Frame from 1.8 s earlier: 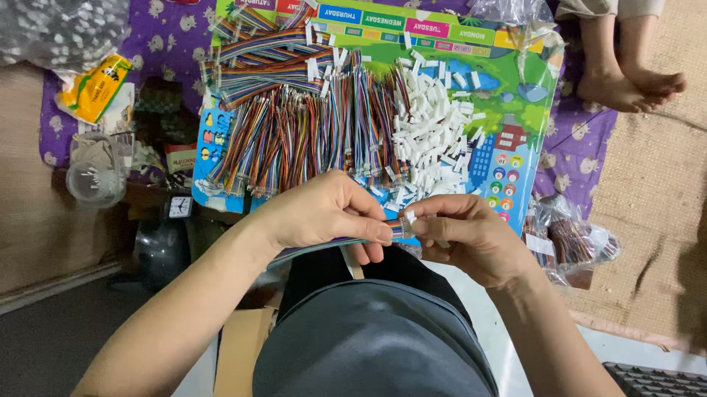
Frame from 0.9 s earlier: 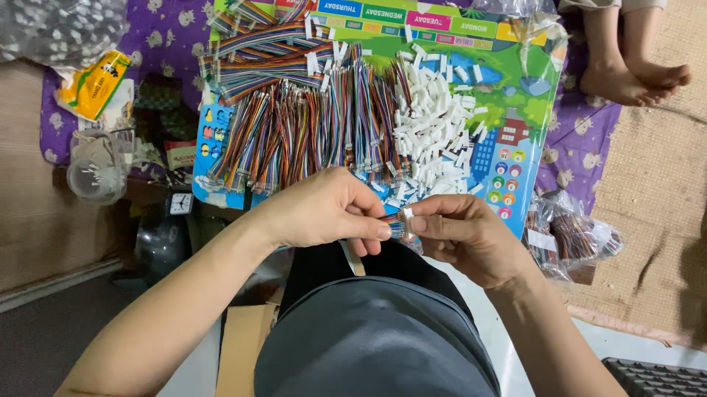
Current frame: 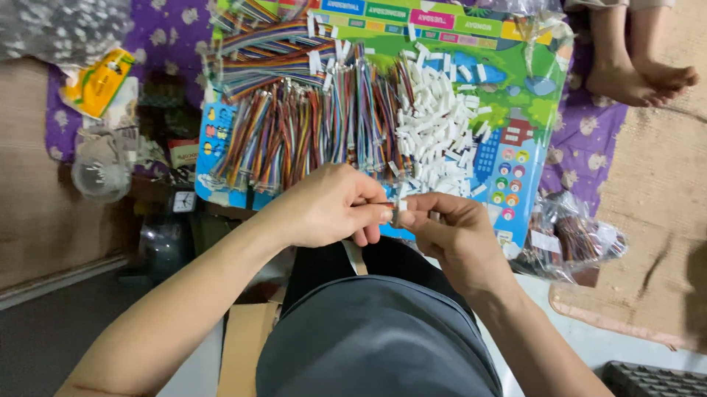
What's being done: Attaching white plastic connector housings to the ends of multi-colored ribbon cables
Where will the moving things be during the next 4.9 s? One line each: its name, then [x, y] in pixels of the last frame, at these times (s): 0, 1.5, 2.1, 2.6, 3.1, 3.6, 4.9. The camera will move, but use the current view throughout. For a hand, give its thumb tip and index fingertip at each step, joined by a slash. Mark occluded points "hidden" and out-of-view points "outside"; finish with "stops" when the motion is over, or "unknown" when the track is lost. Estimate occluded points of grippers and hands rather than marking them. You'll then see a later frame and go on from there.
multi-colored ribbon cable: [335, 216] [330, 221] [325, 222] [328, 216] [329, 211] [323, 218] [318, 228]
white plastic connector housing: [402, 205] [396, 212] [393, 207] [397, 206] [396, 200] [388, 210] [386, 212]
left hand: [382, 214]/[381, 230] [374, 221]/[376, 241] [376, 210]/[364, 227] [378, 212]/[373, 222] [377, 209]/[365, 221] [371, 222]/[356, 232] [375, 219]/[360, 231]
right hand: [402, 218]/[403, 212] [393, 223]/[395, 215] [393, 217]/[395, 213] [395, 215]/[393, 209] [392, 209]/[391, 204] [388, 221]/[388, 216] [382, 225]/[383, 216]

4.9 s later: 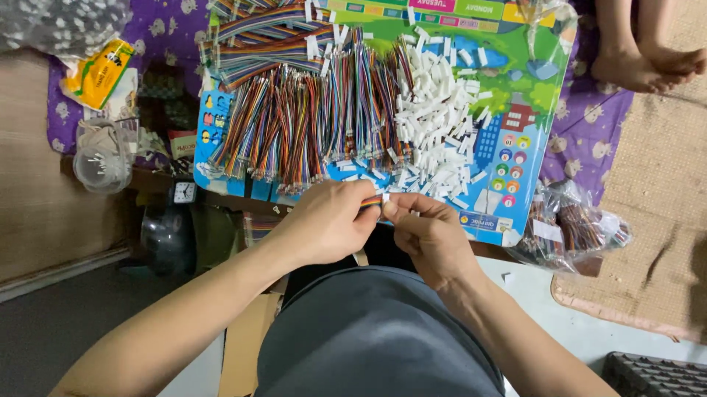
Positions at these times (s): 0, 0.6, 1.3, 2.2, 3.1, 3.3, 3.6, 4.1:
multi-colored ribbon cable: [317, 215] [322, 198] [320, 204] [320, 199] [320, 199] [324, 201] [297, 142] [263, 49]
white plastic connector housing: [386, 200] [395, 196] [390, 195] [390, 190] [386, 196] [389, 192] [357, 138] [324, 64]
left hand: [374, 205]/[359, 218] [375, 205]/[368, 213] [375, 204]/[373, 199] [375, 202]/[372, 199] [383, 207]/[374, 209] [382, 204]/[372, 206] [328, 144]/[327, 136] [320, 76]/[323, 63]
right hand: [382, 212]/[382, 203] [396, 206]/[390, 206] [390, 205]/[387, 202] [387, 199]/[386, 196] [385, 206]/[381, 201] [388, 205]/[384, 200] [404, 182]/[400, 178] [409, 104]/[412, 103]

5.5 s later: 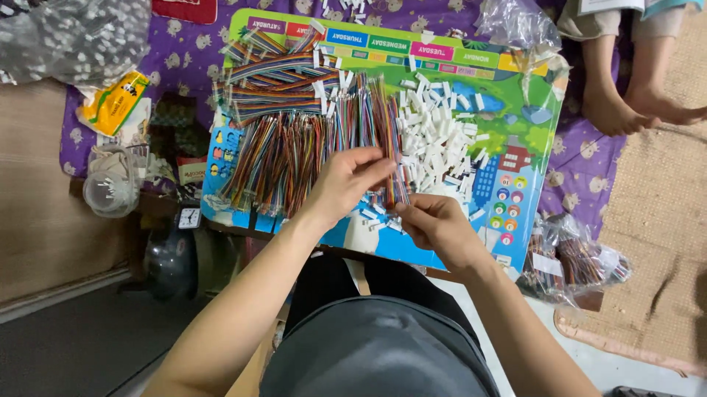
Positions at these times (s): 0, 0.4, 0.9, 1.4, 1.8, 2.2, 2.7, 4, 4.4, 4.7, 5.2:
multi-colored ribbon cable: [391, 154] [395, 154] [378, 153] [361, 210] [367, 256] [346, 259] [337, 249] [333, 260] stops
white plastic connector housing: hidden hidden hidden hidden hidden hidden [407, 204] [405, 234] stops
left hand: [398, 158]/[393, 174] [413, 200]/[394, 219] [400, 192]/[403, 200] [364, 155]/[374, 161] [409, 222]/[400, 236] [406, 208]/[405, 219] [385, 215]/[388, 232] [391, 254]/[387, 265] [389, 258]/[386, 266] stops
right hand: [398, 206]/[404, 223] [390, 215]/[400, 234] [386, 224]/[399, 245] [395, 238]/[400, 267] [397, 186]/[415, 227] [399, 182]/[393, 193] [410, 214]/[405, 186] [415, 246]/[404, 230] [413, 245]/[402, 230] [410, 247]/[398, 230] [409, 250]/[399, 234]

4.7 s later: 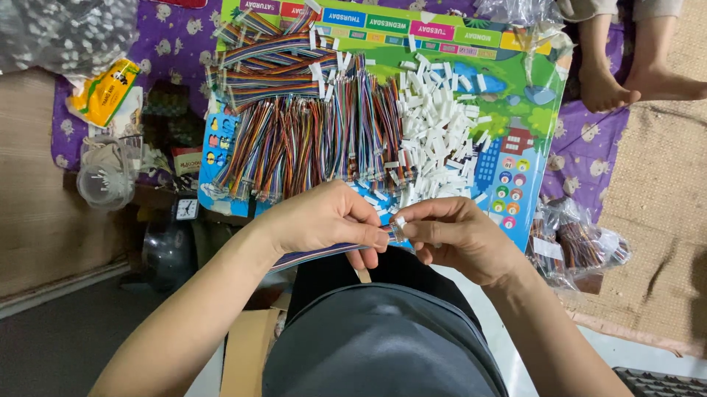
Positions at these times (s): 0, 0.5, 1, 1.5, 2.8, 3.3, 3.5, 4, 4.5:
multi-colored ribbon cable: [330, 249] [334, 248] [336, 249] [341, 237] [343, 245] [340, 250] [342, 251] [336, 248] [327, 234]
left hand: [385, 244]/[385, 252] [386, 244]/[388, 251] [385, 245]/[382, 250] [387, 235]/[385, 246] [383, 222]/[379, 243] [374, 232]/[380, 250] [375, 238]/[382, 245] [373, 236]/[374, 255] [375, 226]/[368, 238]
right hand: [410, 235]/[398, 218] [409, 238]/[399, 222] [405, 235]/[398, 223] [394, 229]/[394, 222] [395, 230]/[394, 222] [393, 232]/[392, 224] [397, 233]/[396, 225] [385, 234]/[384, 230] [395, 224]/[394, 221]

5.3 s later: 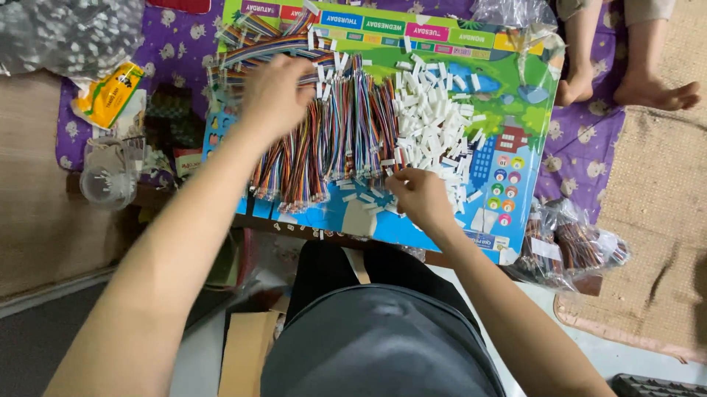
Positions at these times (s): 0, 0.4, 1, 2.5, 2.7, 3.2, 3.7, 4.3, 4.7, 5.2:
multi-colored ribbon cable: hidden [366, 127] [372, 150] [351, 204] [369, 227] [369, 239] [370, 242] [350, 233] [341, 252] [350, 258]
white plastic connector housing: hidden hidden hidden hidden hidden hidden hidden [417, 219] [400, 208] [399, 219]
left hand: [314, 93]/[313, 66] [365, 173]/[357, 191] [356, 195]/[358, 201] [353, 151]/[369, 158] [399, 200]/[403, 209] [404, 208]/[389, 239] [401, 215]/[389, 240] [385, 202]/[389, 218] [384, 230]/[384, 246] [395, 238]/[395, 253]
right hand: [390, 177]/[387, 186] [373, 180]/[373, 172] [378, 205]/[373, 205] [386, 261]/[377, 269] [389, 178]/[377, 195] [404, 188]/[381, 191] [388, 195]/[386, 197] [406, 184]/[390, 169] [404, 216]/[396, 197] [393, 220]/[387, 208]

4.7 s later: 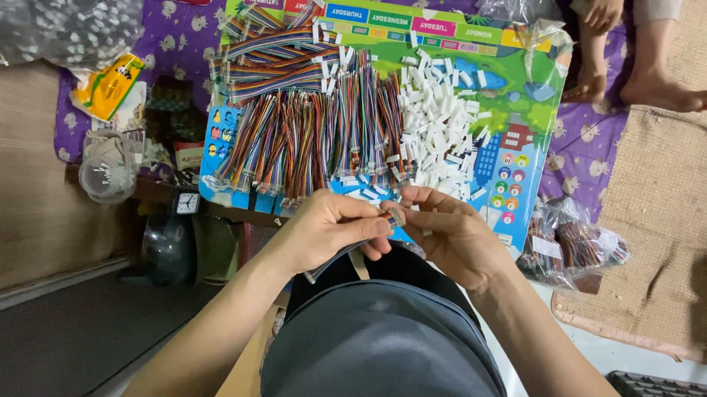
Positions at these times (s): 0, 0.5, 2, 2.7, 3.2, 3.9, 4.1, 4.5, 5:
multi-colored ribbon cable: [348, 249] [356, 255] [333, 245] [334, 247] [333, 247] [329, 246] [326, 247] [331, 233] [336, 224]
white plastic connector housing: [407, 205] [405, 216] [405, 216] [407, 221] [404, 222] [398, 223] [397, 221] [397, 221] [397, 212]
left hand: [392, 227]/[392, 243] [403, 236]/[402, 251] [390, 236]/[389, 247] [390, 238]/[388, 251] [386, 235]/[385, 248] [382, 239]/[381, 249] [382, 236]/[381, 246] [383, 232]/[380, 242] [385, 227]/[390, 241]
right hand: [411, 214]/[403, 194] [399, 217]/[392, 205] [414, 226]/[402, 213] [416, 230]/[405, 219] [410, 233]/[400, 223] [403, 234]/[394, 224] [402, 235]/[395, 223] [397, 231]/[394, 224] [397, 223]/[396, 216]

